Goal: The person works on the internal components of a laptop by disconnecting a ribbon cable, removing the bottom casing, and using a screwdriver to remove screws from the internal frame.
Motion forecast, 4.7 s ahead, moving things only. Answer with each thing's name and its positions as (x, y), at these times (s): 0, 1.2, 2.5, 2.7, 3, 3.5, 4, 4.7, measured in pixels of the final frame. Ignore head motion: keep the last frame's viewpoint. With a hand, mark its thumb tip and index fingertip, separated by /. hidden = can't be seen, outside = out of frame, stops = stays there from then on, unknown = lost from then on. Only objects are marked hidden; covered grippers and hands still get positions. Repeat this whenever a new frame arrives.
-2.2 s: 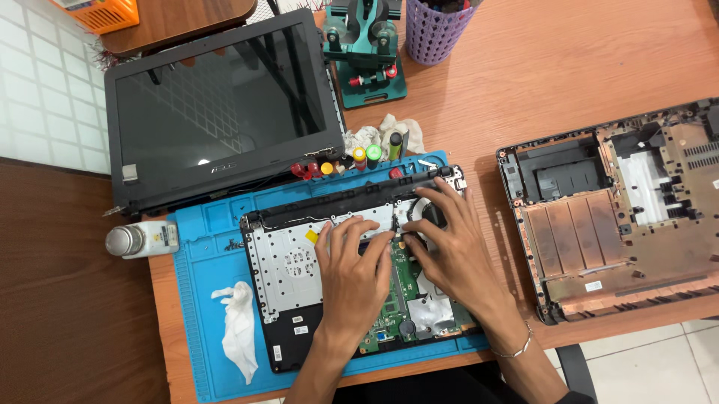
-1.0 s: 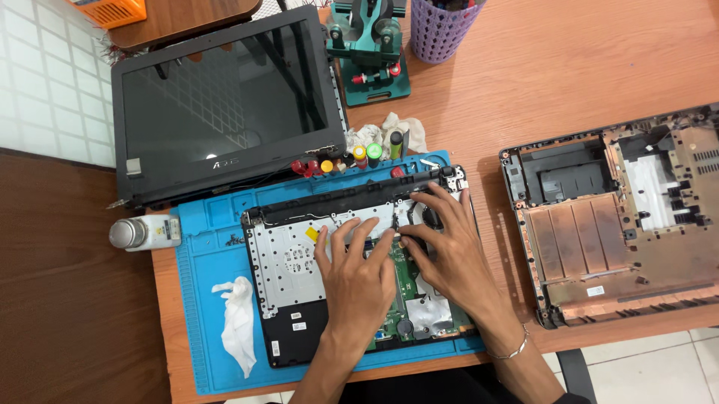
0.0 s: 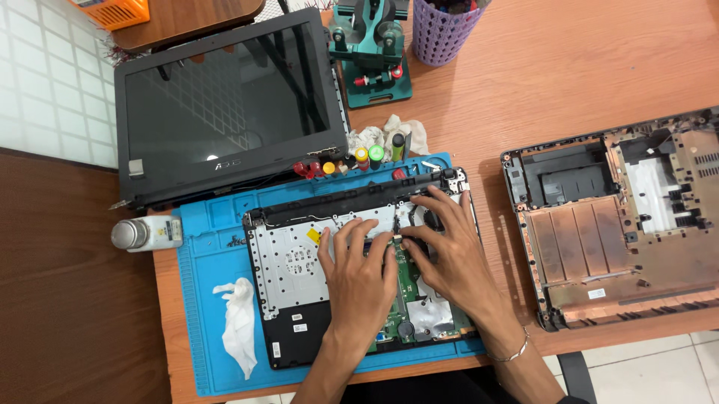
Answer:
left hand: (392, 252)/(388, 237) (396, 246)/(392, 235) (388, 279)/(379, 249) (393, 280)/(383, 243) (387, 300)/(377, 279) (391, 305)/(380, 278) (388, 265)/(382, 274) (509, 240)/(493, 196)
right hand: (406, 246)/(402, 234) (405, 245)/(404, 235) (419, 264)/(419, 245) (418, 260)/(418, 245) (412, 286)/(413, 264) (404, 299)/(400, 271) (461, 249)/(466, 246) (700, 224)/(711, 203)

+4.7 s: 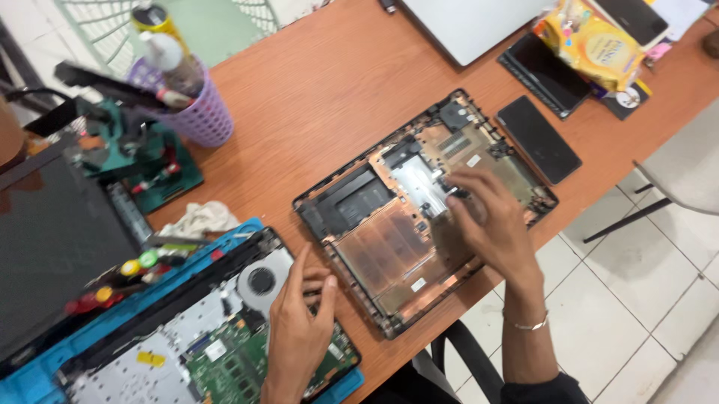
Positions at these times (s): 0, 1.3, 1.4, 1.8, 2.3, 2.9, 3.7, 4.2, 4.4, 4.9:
laptop bottom casing, black with copper lining: (425, 213) (397, 215) (389, 221) (287, 267) (158, 373) (175, 379) (222, 387) (219, 375) (228, 369) (229, 360)
left hand: (330, 280)/(307, 244) (280, 274)/(237, 246) (272, 288)/(228, 257) outside/(75, 398) outside outside outside outside outside outside
right hand: (449, 201)/(449, 182) (512, 152)/(504, 126) (507, 159)/(499, 130) (435, 193)/(424, 155) (331, 245)/(326, 227) (300, 246)/(290, 237) (334, 288)/(317, 258) (329, 300)/(311, 262) (332, 299)/(316, 261) (324, 291)/(314, 255)

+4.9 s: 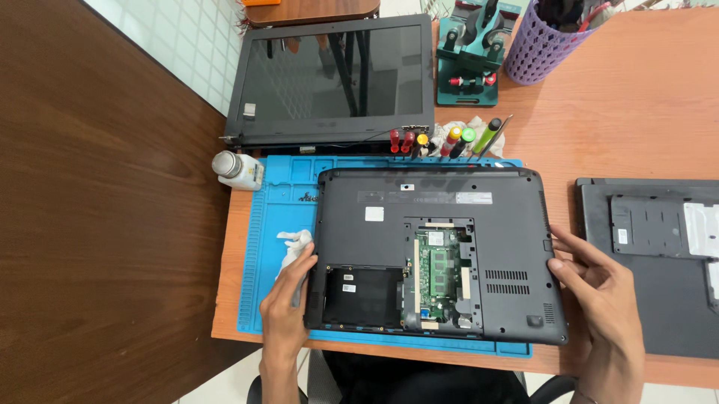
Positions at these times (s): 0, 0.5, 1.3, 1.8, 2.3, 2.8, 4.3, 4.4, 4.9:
laptop bottom casing, black with copper lining: (436, 254) (437, 252) (558, 267) (699, 225) (710, 253) (701, 253) (635, 236) stops
white tissue: (294, 249) (294, 249) (294, 249) (294, 249) (294, 249) (294, 249) (382, 246) (392, 264) (379, 298)
left hand: (309, 282)/(315, 256) (300, 279)/(314, 257) (362, 231)/(351, 221) (518, 189)/(503, 197) (588, 220)/(578, 231) (581, 225)/(574, 231) (371, 266)/(381, 243) (375, 284)/(392, 262) (360, 309)/(389, 294)
right hand: (552, 264)/(555, 231) (553, 262)/(559, 227) outside outside outside outside (510, 218)/(530, 181) stops

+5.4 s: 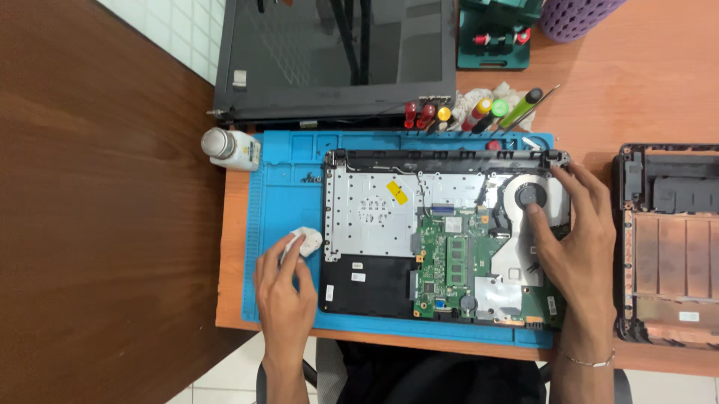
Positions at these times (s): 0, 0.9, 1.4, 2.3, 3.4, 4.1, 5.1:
lime-green screwdriver with black cap: (520, 110) (520, 110) (515, 111) (511, 118) (278, 167) (272, 161) (279, 151)
left hand: (297, 262)/(302, 242) (421, 197)/(424, 193) (525, 123)/(537, 90) (530, 125)/(528, 109) (249, 150)/(256, 146) (253, 152)/(256, 149) (259, 149)/(260, 144)
right hand: (533, 208)/(556, 167) (527, 170)/(549, 130) (535, 167)/(520, 140) (530, 168)/(516, 138) (442, 200)/(445, 157) (397, 205)/(394, 161) (398, 200)/(395, 160)

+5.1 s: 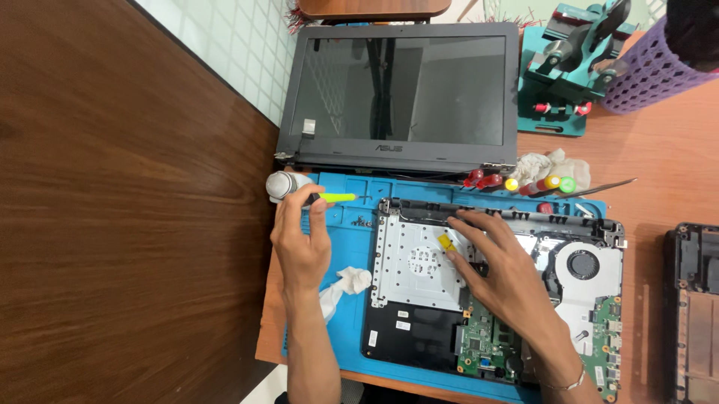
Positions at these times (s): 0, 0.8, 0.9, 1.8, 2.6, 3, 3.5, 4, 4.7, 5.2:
lime-green screwdriver with black cap: (336, 198) (362, 225) (380, 233) (392, 244) (371, 223) (380, 211) (389, 209) (389, 210) (383, 210) (381, 210)
left hand: (322, 197)/(321, 190) (337, 224)/(339, 216) (356, 230)/(358, 224) (371, 240)/(370, 231) (366, 222)/(353, 216) (378, 210)/(367, 203) (388, 209)/(381, 201) (387, 215)/(381, 205) (382, 215)/(374, 206) (377, 213)/(370, 204)
right hand: (452, 258)/(452, 219) (443, 267)/(447, 236) (438, 272)/(440, 246) (437, 271)/(444, 263) (429, 271)/(431, 237) (428, 273)/(428, 235) (427, 272)/(427, 233) (427, 272)/(427, 235) (427, 270)/(426, 232) (421, 267)/(423, 228)

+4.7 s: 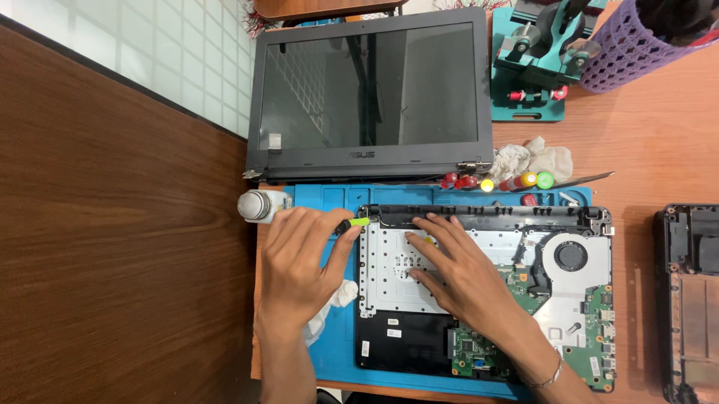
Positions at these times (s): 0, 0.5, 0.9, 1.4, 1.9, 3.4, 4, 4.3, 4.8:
left hand: (355, 227)/(345, 220) (350, 226)/(341, 218) (348, 227)/(338, 217) (347, 224)/(338, 216) (365, 227)/(345, 226) (352, 236)/(354, 227) (346, 238)/(347, 229) (346, 234)/(346, 228) (356, 230)/(353, 233)

